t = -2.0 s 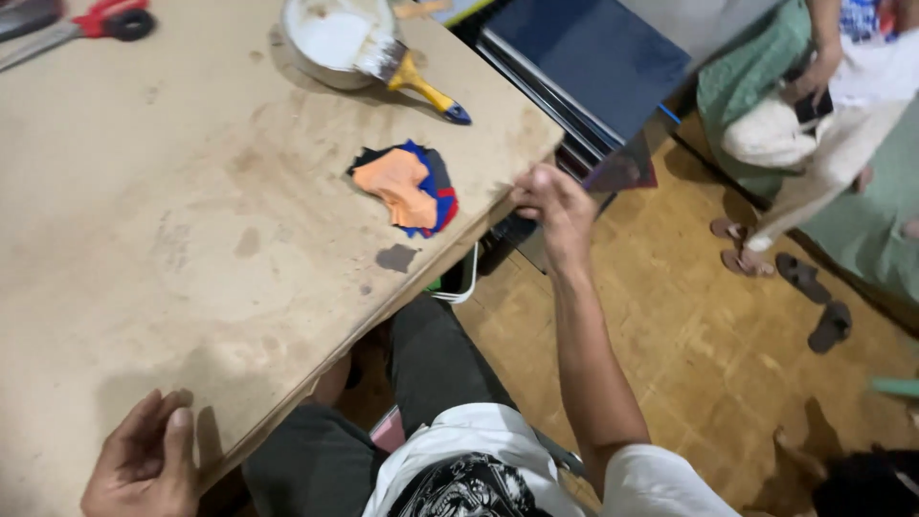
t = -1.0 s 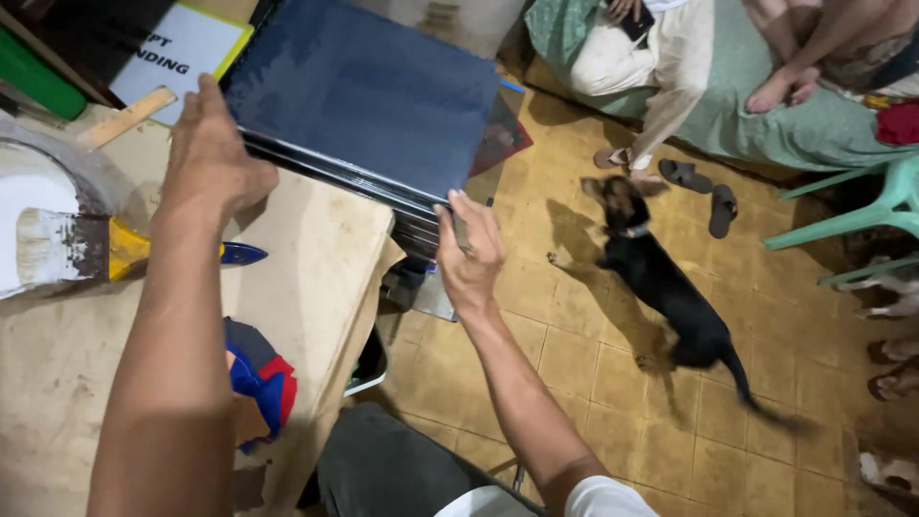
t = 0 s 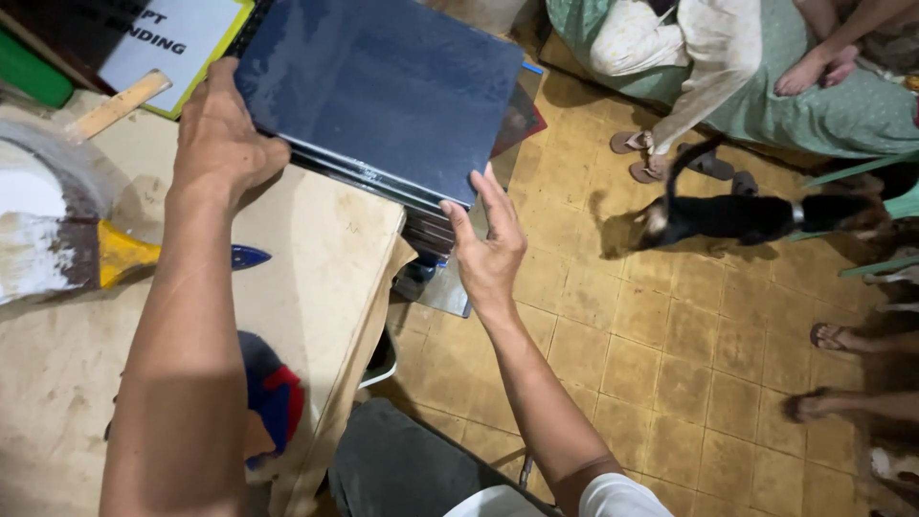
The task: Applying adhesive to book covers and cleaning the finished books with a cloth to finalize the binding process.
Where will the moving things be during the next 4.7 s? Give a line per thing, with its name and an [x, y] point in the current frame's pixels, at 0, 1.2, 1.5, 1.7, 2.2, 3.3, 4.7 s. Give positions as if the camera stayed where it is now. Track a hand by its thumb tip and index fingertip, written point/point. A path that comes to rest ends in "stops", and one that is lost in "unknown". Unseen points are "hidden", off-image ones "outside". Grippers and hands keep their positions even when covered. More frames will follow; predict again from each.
navy blue hardbound book: [378, 86] [377, 78] [373, 86] [371, 87] [381, 86] [386, 106] [383, 89]
left hand: [262, 141]/[229, 63] [270, 148]/[225, 76] [270, 140]/[249, 98] [278, 126]/[266, 100] [261, 139]/[253, 109] [236, 137]/[256, 94] [241, 117]/[233, 81]
right hand: [447, 205]/[475, 173] [513, 101]/[517, 78] [510, 102]/[516, 79] [506, 111]/[509, 86] [454, 222]/[471, 181] [458, 211]/[472, 219] [457, 201]/[471, 181]

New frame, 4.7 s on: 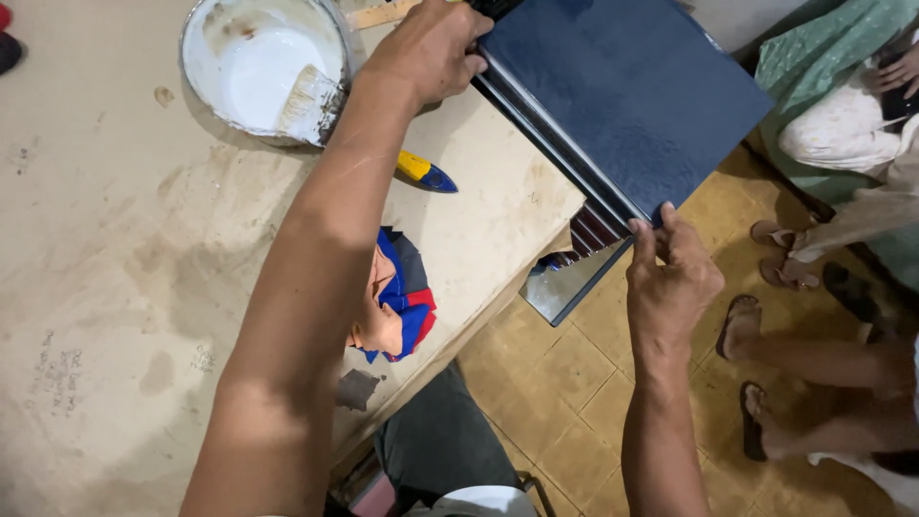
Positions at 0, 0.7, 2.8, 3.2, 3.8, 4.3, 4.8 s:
right hand: [637, 221]/[664, 209] [625, 230]/[648, 208] outside outside outside unknown

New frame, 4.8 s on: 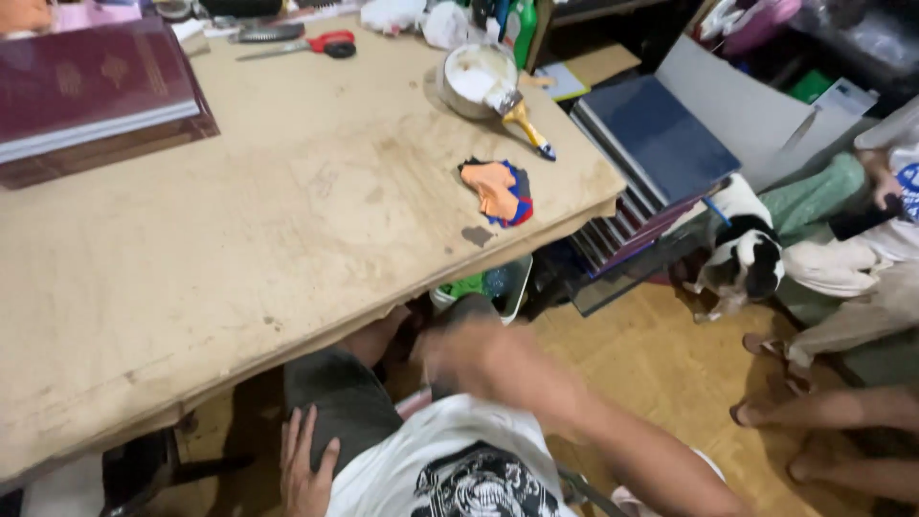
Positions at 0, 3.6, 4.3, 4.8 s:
right hand: [467, 378]/[425, 369] [578, 441]/[584, 439] [569, 445]/[581, 448] [543, 437]/[547, 436]

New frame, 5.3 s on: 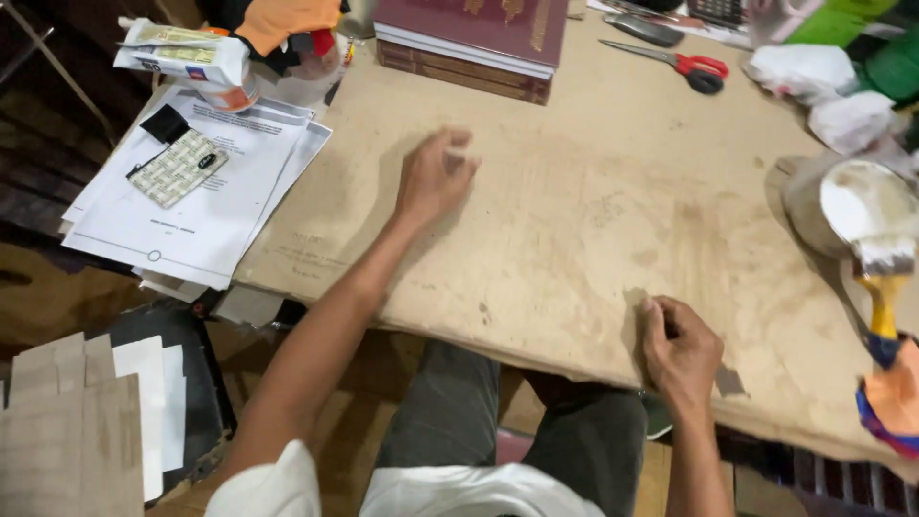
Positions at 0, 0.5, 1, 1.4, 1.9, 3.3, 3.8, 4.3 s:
maroon book with gold lettering: [471, 22] [471, 22] [474, 23] [489, 18] [481, 17] [503, 6] [586, 213] [635, 444]
left hand: [470, 161]/[462, 134] [380, 10]/[372, 14] [382, 14]/[372, 18] [392, 2]/[378, 15] [416, 18]/[406, 33] outside [424, 173]/[437, 143] [546, 398]/[535, 281]
right hand: [655, 304]/[653, 302] [662, 304]/[657, 307] [659, 305]/[653, 306] [661, 304]/[655, 307] [663, 304]/[657, 306] [660, 297]/[653, 302] [632, 333]/[685, 298] [749, 499]/[738, 440]

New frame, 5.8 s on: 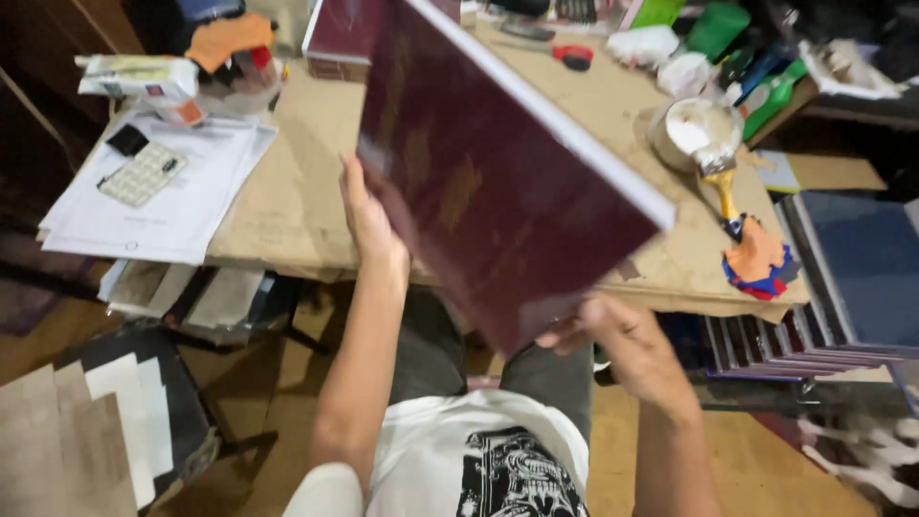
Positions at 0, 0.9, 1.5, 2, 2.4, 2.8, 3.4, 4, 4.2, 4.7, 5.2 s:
maroon book with gold lettering: [495, 180] [514, 174] [488, 209] [610, 284] [606, 323] [572, 360] [540, 361] [560, 337] [549, 333] [545, 311] [558, 300]
left hand: [348, 152]/[359, 148] [370, 154]/[380, 148] [365, 189]/[381, 179] [495, 312]/[480, 279] [503, 304]/[481, 223] [472, 278]/[462, 264] [549, 377]/[594, 304] [419, 271]/[440, 239] [415, 265]/[429, 240] [434, 287]/[441, 261] [457, 336]/[450, 342]
right hand: [586, 305]/[563, 300] [559, 295]/[546, 285] [602, 272]/[648, 212] [753, 284]/[758, 265] [751, 320]/[758, 301] [721, 349]/[725, 332] [555, 385]/[566, 358] [597, 358]/[612, 332] [580, 364]/[597, 339] [597, 338]/[599, 321] [612, 305]/[602, 296]

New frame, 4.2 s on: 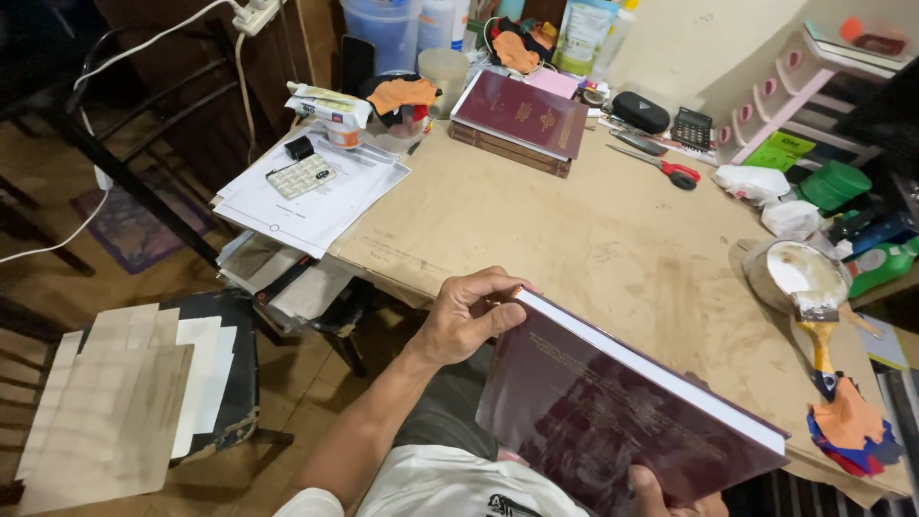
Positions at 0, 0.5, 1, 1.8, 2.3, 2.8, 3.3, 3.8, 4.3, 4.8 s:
maroon book with gold lettering: [620, 416] [616, 396] [630, 391] [616, 397] [563, 417] [545, 413] [607, 404] [604, 401] [587, 272] [574, 263]
left hand: [520, 312]/[535, 294] [522, 338]/[531, 317] [527, 391]/[516, 395] [504, 414]/[499, 414] [499, 401]/[514, 391] [489, 406]/[503, 392] [492, 312]/[515, 297] [505, 286]/[508, 282] [536, 304]/[540, 291] [526, 289]/[534, 277]
right hand: [639, 462]/[661, 443] [660, 442]/[662, 428] [683, 414]/[670, 403] [664, 411]/[659, 410] [677, 425]/[620, 403] [643, 432]/[604, 395] unknown

